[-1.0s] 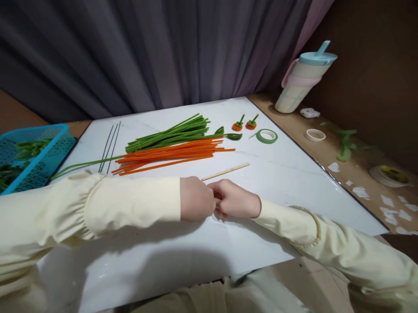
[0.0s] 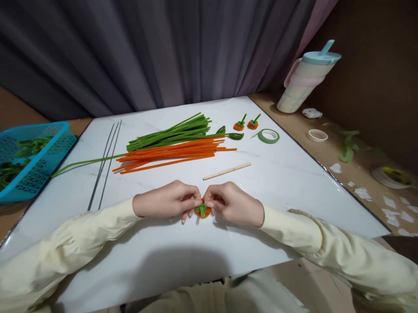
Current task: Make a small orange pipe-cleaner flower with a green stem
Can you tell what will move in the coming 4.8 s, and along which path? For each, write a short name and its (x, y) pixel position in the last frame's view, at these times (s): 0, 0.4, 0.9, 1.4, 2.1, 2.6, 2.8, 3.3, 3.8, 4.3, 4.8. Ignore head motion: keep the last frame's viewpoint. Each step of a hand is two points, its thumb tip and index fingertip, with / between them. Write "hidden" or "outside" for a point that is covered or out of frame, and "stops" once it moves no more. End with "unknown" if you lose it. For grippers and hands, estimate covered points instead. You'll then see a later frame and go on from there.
left hand: (205, 202)/(198, 211) (198, 204)/(203, 207) (199, 208)/(202, 211) (198, 209)/(203, 210) (192, 215)/(204, 211) (191, 214)/(198, 214) (193, 216)/(196, 214) (193, 211)/(198, 211) (192, 210)/(201, 210) stops
right hand: (212, 205)/(210, 209) (208, 205)/(208, 210) (209, 206)/(207, 211) (209, 205)/(207, 210) (202, 220)/(203, 214) (204, 220)/(202, 213) (204, 218)/(203, 213) (202, 212)/(207, 215) (203, 211)/(204, 212) stops

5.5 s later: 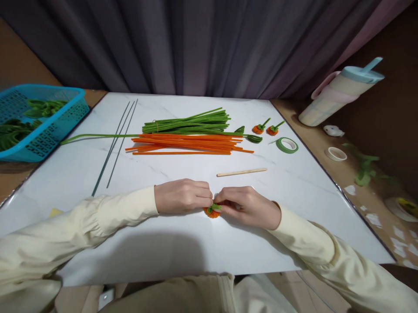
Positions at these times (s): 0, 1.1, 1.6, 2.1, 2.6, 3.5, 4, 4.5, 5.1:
small orange pipe-cleaner flower with green stem: (212, 210) (212, 199) (215, 188) (215, 192) (220, 194) (215, 206) (209, 191) (212, 197) (211, 198)
left hand: (209, 203)/(207, 213) (210, 197)/(217, 191) (217, 184)/(216, 179) (214, 185)/(213, 185) (217, 183)/(209, 194) (207, 195)/(209, 203) (206, 185)/(201, 192) (213, 187)/(210, 191) (215, 184)/(212, 194)
right hand: (217, 207)/(215, 208) (219, 190)/(220, 197) (223, 182)/(223, 189) (221, 182)/(222, 190) (225, 183)/(226, 192) (218, 192)/(222, 201) (218, 184)/(220, 189) (216, 191)/(218, 197) (216, 193)/(219, 198)

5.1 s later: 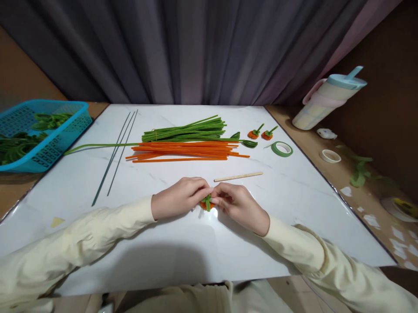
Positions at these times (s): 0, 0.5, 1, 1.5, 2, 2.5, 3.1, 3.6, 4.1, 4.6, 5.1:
small orange pipe-cleaner flower with green stem: (208, 203) (207, 207) (207, 208) (209, 210) (209, 212) (210, 192) stops
left hand: (211, 189)/(209, 200) (210, 193)/(207, 203) (209, 195)/(208, 204) (216, 200)/(207, 208) (212, 203)/(207, 211) (209, 185)/(200, 197) (209, 188)/(202, 198) (210, 187)/(204, 197) (210, 187)/(205, 198) (207, 190)/(204, 198) (212, 190)/(212, 186)
right hand: (213, 198)/(215, 203) (211, 201)/(213, 205) (211, 203)/(214, 207) (213, 203)/(214, 207) (213, 205)/(215, 208) (215, 196)/(218, 199) (215, 196)/(217, 196) (214, 192)/(217, 200) (214, 188)/(219, 194) (217, 191)/(219, 192) (217, 193)/(213, 191)

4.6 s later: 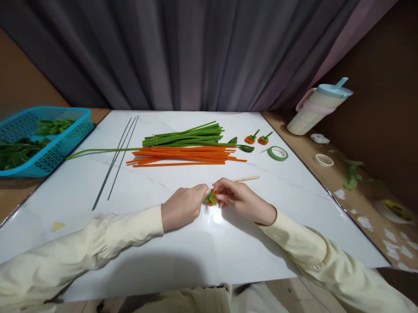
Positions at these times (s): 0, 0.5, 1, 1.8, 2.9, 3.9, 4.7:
left hand: (206, 194)/(202, 202) (210, 194)/(210, 190) (211, 193)/(207, 192) (212, 192)/(207, 192) (215, 193)/(208, 192) (216, 192)/(210, 192) (214, 187)/(207, 187)
right hand: (216, 194)/(218, 195) (216, 197)/(211, 195) (215, 192)/(211, 192) (219, 188)/(218, 192) (221, 188)/(222, 194) (221, 190)/(223, 198) (220, 182)/(221, 191)

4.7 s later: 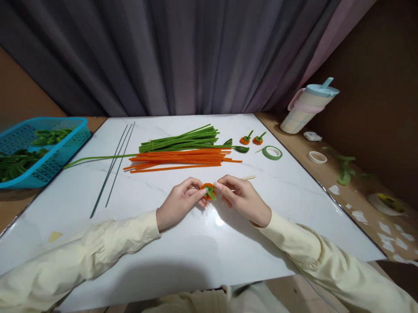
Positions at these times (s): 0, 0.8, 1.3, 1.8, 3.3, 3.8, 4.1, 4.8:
left hand: (210, 189)/(204, 190) (207, 192)/(208, 189) (206, 198)/(206, 193) (207, 199)/(206, 196) (203, 197)/(210, 191) (204, 199)/(210, 193) (205, 200)/(210, 188) (205, 196)/(209, 178)
right hand: (215, 184)/(217, 193) (213, 195)/(211, 189) (213, 197)/(209, 191) (215, 194)/(210, 195) (213, 197)/(210, 193) (213, 199)/(211, 195) (212, 198)/(212, 192) (212, 193)/(212, 184)

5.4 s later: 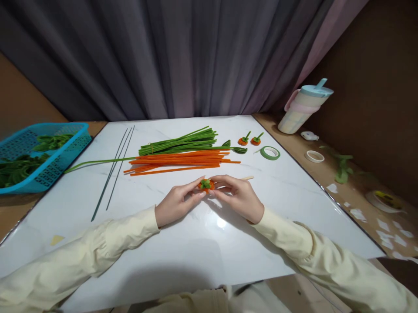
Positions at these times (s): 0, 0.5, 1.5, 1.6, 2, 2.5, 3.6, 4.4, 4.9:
small orange pipe-cleaner flower with green stem: (206, 185) (207, 186) (207, 188) (207, 188) (208, 188) (205, 186) (205, 194) (204, 190) (205, 190)
left hand: (204, 194)/(208, 178) (203, 190)/(208, 180) (205, 189)/(207, 184) (206, 189)/(207, 186) (205, 187)/(205, 193) (203, 187)/(199, 184) (203, 196)/(207, 198) (203, 196)/(206, 190) (202, 197)/(207, 188)
right hand: (210, 192)/(208, 182) (212, 192)/(205, 181) (211, 192)/(208, 187) (211, 194)/(209, 189) (212, 191)/(210, 192) (210, 182)/(207, 188) (209, 193)/(205, 194) (211, 192)/(207, 192) (211, 191)/(209, 190)

